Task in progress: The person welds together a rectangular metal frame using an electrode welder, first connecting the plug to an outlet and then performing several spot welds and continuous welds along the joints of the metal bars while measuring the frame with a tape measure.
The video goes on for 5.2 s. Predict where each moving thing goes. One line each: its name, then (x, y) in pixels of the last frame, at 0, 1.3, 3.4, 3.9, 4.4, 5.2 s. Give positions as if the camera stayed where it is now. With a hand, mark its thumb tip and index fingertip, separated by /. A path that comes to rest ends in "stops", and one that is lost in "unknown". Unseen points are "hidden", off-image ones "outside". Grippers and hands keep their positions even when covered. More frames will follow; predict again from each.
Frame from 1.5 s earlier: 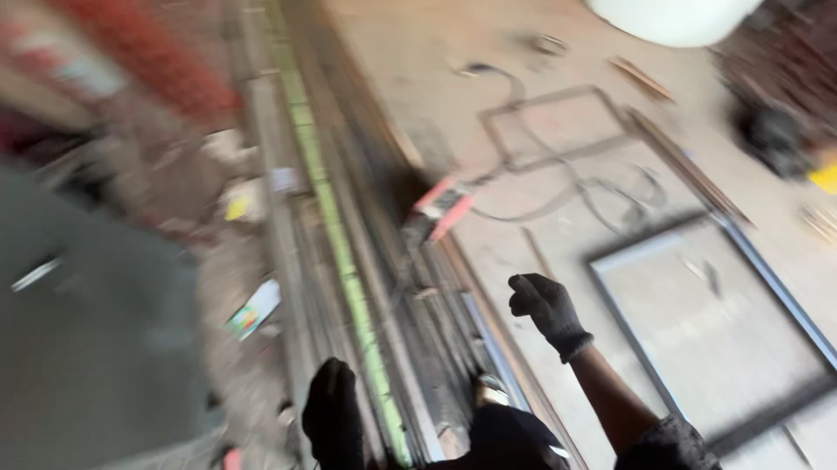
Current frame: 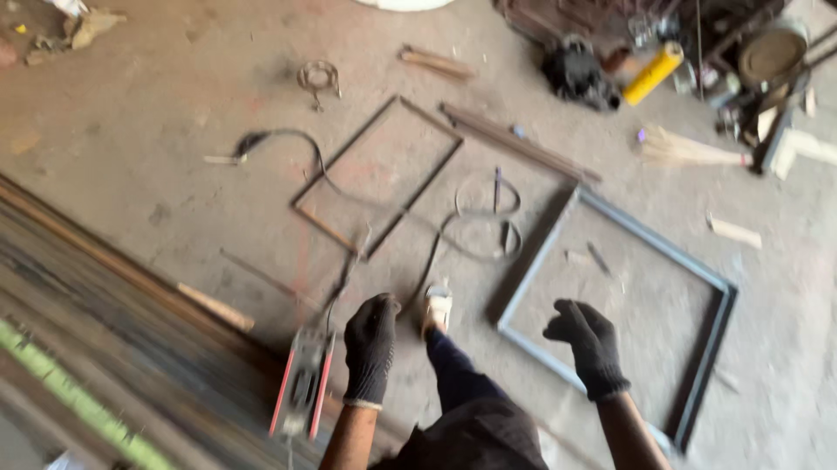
welding electrode holder with rod: (251, 141) (251, 141) hidden hidden (315, 243) (323, 230)
left hand: (387, 305)/(390, 301) (298, 158)/(300, 168) (376, 265)/(375, 266) (372, 240)/(376, 247) (339, 236)/(343, 246) (353, 224)/(355, 229)
right hand: (569, 307)/(556, 305) (256, 94)/(256, 100) unknown

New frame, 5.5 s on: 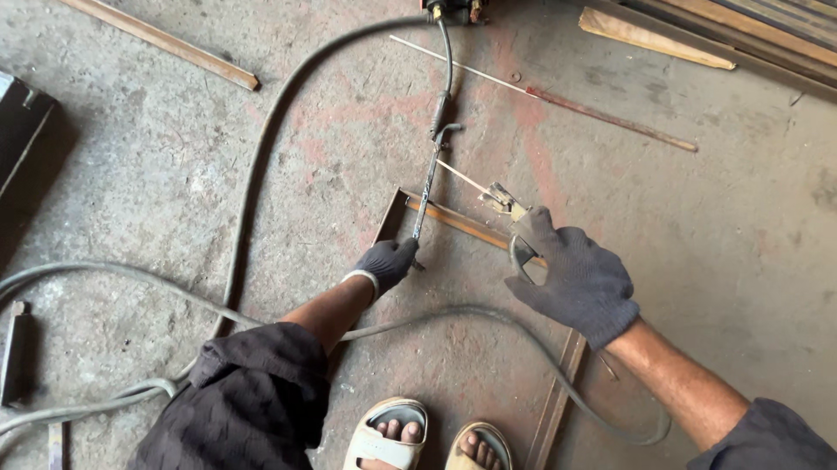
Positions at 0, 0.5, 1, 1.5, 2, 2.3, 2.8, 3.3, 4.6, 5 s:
welding electrode holder with rod: (526, 227) (510, 236) (504, 250) (534, 214) (562, 180) (664, 203) (652, 226) stops
left hand: (416, 241)/(406, 264) (414, 252)/(414, 271) (415, 254)/(409, 266) (421, 258)/(416, 265) (352, 253)/(339, 252) (377, 214)/(372, 193) (403, 191)/(403, 190) (405, 192)/(402, 195) (402, 188)/(404, 181) (404, 187)/(404, 185)
right hand: (513, 286)/(542, 210) (506, 287)/(524, 214) (504, 285)/(508, 241) (505, 285)/(518, 231) (539, 244)/(589, 176) (630, 206)/(655, 197) (661, 211)/(657, 219) (594, 260)/(605, 244) (595, 274)/(597, 273) (594, 273)/(596, 272)

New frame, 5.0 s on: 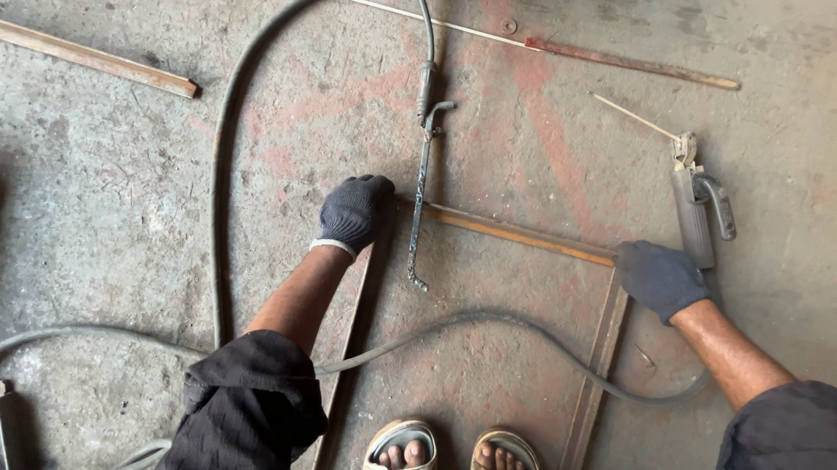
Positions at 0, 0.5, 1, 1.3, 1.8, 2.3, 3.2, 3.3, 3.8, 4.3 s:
welding electrode holder with rod: (693, 206) (693, 206) (693, 206) (693, 206) (693, 206) (688, 206) (527, 245) (508, 253) (499, 258) (493, 264)
left hand: (391, 196)/(390, 191) (391, 196)/(390, 191) (395, 219)/(395, 196) (523, 304)/(537, 288) (534, 242)/(537, 229) (528, 240)/(533, 231) (535, 230)/(532, 207) (542, 227)/(543, 208) (539, 231)/(534, 217) (534, 235)/(531, 231)
right hand: (623, 260)/(625, 257) (625, 262)/(627, 261) (638, 244)/(652, 228) (715, 193)/(773, 179) (688, 182)/(705, 194) (682, 192)/(684, 184) (523, 318)/(545, 230) (511, 328)/(527, 241) (504, 338)/(508, 247) (498, 344)/(497, 250)

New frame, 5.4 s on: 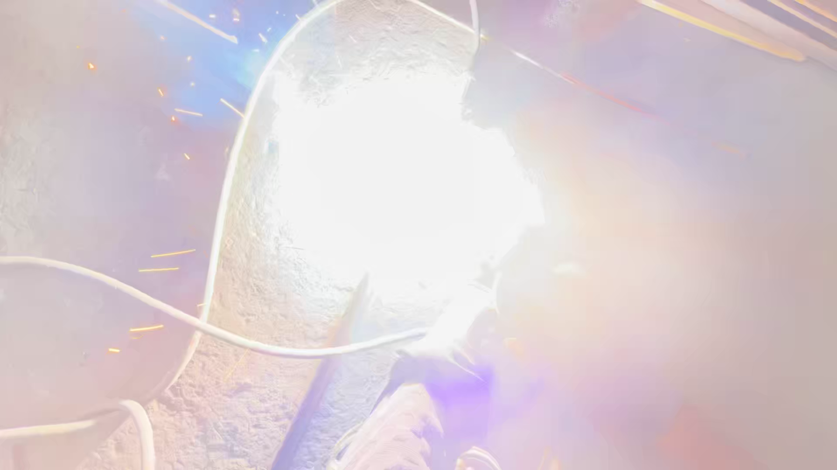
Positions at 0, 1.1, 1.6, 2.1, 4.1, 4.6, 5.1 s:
welding electrode holder with rod: hidden (517, 267) (575, 267) (811, 380) hidden hidden (775, 458)
left hand: (539, 258)/(538, 252) (543, 256)/(546, 247) (556, 256)/(561, 248) (546, 255)/(553, 246) outside outside outside
right hand: (508, 341)/(525, 263) (516, 352)/(510, 278) (565, 374)/(576, 279) (741, 381)/(831, 378) unknown

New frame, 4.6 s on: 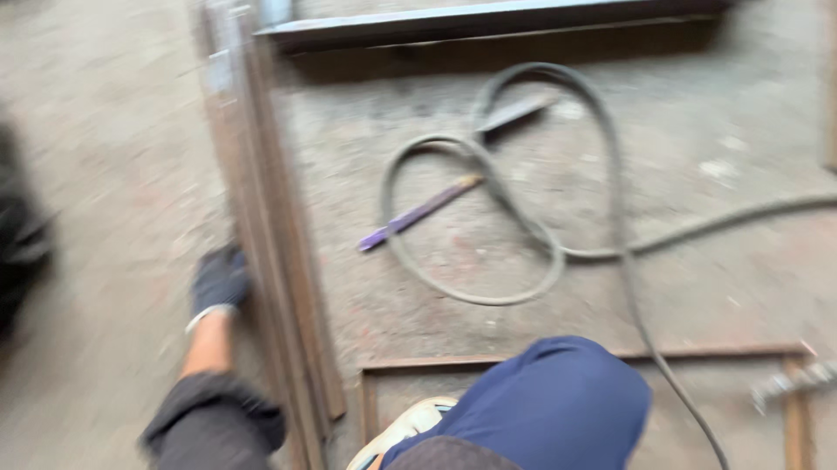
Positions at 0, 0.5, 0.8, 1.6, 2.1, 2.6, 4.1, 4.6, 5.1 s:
hooked metal grounding rod on cable: (808, 379) (808, 379) (808, 379) (808, 379) (824, 373) (806, 395) outside stops
small blue tape measure: (482, 359) (780, 459) outside outside outside outside outside outside outside
left hand: (241, 252)/(237, 236) (529, 224)/(518, 208) outside outside outside/(819, 422) (819, 458)/(800, 462) (831, 421)/(817, 429) outside outside

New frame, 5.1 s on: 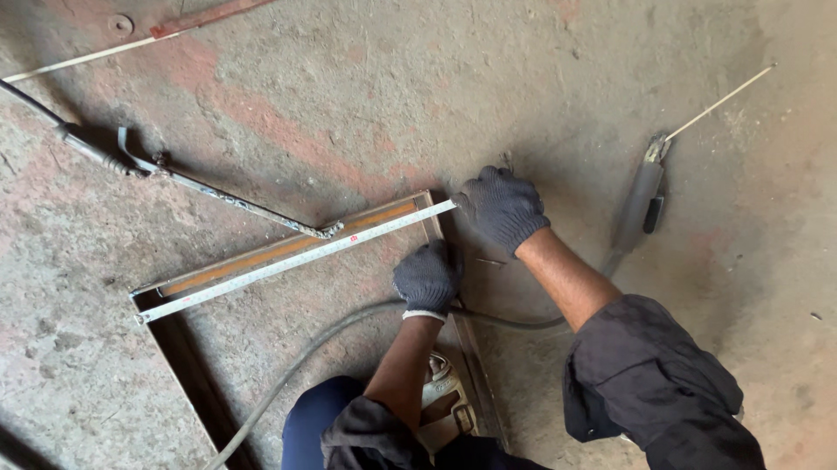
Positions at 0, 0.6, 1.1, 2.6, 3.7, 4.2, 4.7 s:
left hand: (459, 248)/(446, 254) (458, 247)/(445, 253) (450, 252)/(443, 254) (453, 247)/(442, 253) (456, 247)/(442, 256) (442, 257)/(442, 255) (441, 255)/(440, 255)
right hand: (456, 199)/(472, 196) (456, 201)/(473, 196) (463, 198)/(473, 195) (454, 198)/(470, 194) (451, 194)/(466, 194) (443, 195)/(459, 193) (439, 196)/(453, 193)

